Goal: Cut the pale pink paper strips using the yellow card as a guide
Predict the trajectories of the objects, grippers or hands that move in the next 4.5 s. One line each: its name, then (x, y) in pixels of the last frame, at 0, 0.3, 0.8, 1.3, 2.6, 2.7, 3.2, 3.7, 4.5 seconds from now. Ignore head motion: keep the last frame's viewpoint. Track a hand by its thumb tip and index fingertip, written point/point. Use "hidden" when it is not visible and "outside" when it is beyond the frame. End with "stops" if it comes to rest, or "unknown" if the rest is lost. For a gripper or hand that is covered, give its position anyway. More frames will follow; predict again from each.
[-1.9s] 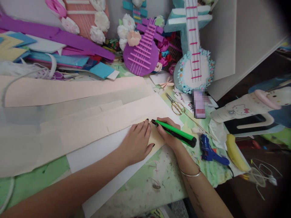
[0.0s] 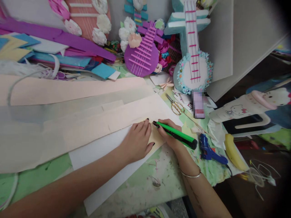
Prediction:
green utility knife: (175, 133) (175, 133) (176, 135) (176, 135) (176, 137) (176, 137) (176, 138) (178, 139) (179, 141)
right hand: (160, 127)/(159, 123) (160, 127)/(158, 123) (160, 127)/(159, 124) (161, 127)/(160, 124) (161, 129)/(160, 126) (161, 129)/(160, 126) (161, 130)/(160, 126) (163, 130)/(161, 127) (164, 132)/(162, 128)

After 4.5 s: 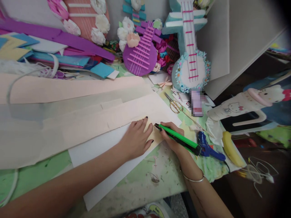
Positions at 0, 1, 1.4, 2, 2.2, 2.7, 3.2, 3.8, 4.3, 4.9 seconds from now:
green utility knife: (177, 137) (178, 139) (180, 141) (180, 142) (181, 143) (182, 144) (184, 146) (185, 148) (187, 151) (187, 151)
left hand: (152, 139)/(152, 125) (152, 139)/(153, 126) (152, 139)/(154, 126) (152, 139)/(153, 127) (152, 139)/(153, 127) (152, 139)/(156, 129) (151, 139)/(156, 129) (151, 139)/(155, 129) (151, 139)/(155, 129) (151, 139)/(159, 134)
right hand: (163, 129)/(160, 126) (164, 131)/(162, 128) (164, 132)/(163, 129) (165, 133)/(163, 130) (165, 133)/(164, 130) (166, 134)/(164, 131) (168, 136)/(165, 133) (168, 138)/(166, 135) (170, 139)/(168, 136) (171, 141)/(168, 137)

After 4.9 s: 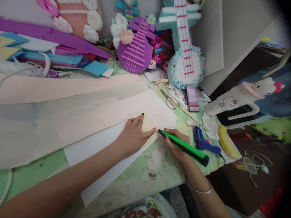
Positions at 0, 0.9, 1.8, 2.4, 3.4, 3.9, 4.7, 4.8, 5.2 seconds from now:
green utility knife: (183, 145) (186, 150) (186, 152) (188, 154) (171, 102) (159, 100) (150, 106) stops
left hand: (148, 135)/(156, 130) (148, 135)/(155, 130) (148, 135)/(155, 130) (147, 135)/(155, 129) (145, 137)/(154, 129) (146, 141)/(154, 129) (147, 141)/(153, 127) stops
right hand: (167, 136)/(164, 132) (170, 139)/(167, 135) (171, 141)/(167, 136) (171, 142)/(168, 137) (151, 106)/(150, 98) (154, 97)/(150, 99) (141, 111)/(142, 108) (141, 110)/(142, 107) (139, 109)/(141, 108)

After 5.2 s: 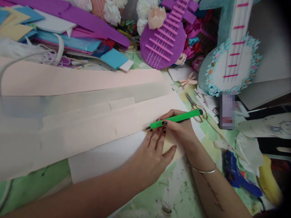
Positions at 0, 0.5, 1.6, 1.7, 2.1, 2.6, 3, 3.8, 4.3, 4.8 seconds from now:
green utility knife: (176, 119) (175, 119) (179, 117) (180, 117) (182, 116) (186, 115) (189, 114) (190, 112) (189, 114) (176, 122)
right hand: (162, 122)/(163, 120) (162, 122)/(163, 120) (166, 119)/(168, 119) (166, 119)/(169, 119) (169, 118)/(171, 118) (172, 116)/(175, 118) (175, 115)/(177, 116) (181, 109)/(180, 111) (180, 112)/(178, 111) (162, 123)/(164, 123)

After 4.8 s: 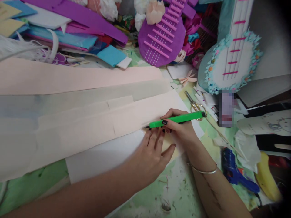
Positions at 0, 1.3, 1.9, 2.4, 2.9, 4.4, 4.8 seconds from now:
green utility knife: (176, 120) (178, 117) (181, 115) (183, 114) (187, 113) stops
right hand: (161, 121)/(163, 121) (165, 117)/(168, 120) (168, 116)/(171, 119) (170, 115)/(173, 119) (173, 113)/(176, 117) (176, 113)/(178, 117) (174, 114)/(176, 116)

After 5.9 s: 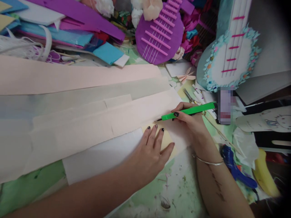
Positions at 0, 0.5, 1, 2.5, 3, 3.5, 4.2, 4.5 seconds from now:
right hand: (174, 113)/(175, 114) (174, 112)/(177, 115) (176, 111)/(178, 112) (163, 112)/(167, 116) (162, 114)/(166, 117) (163, 114)/(167, 116) stops

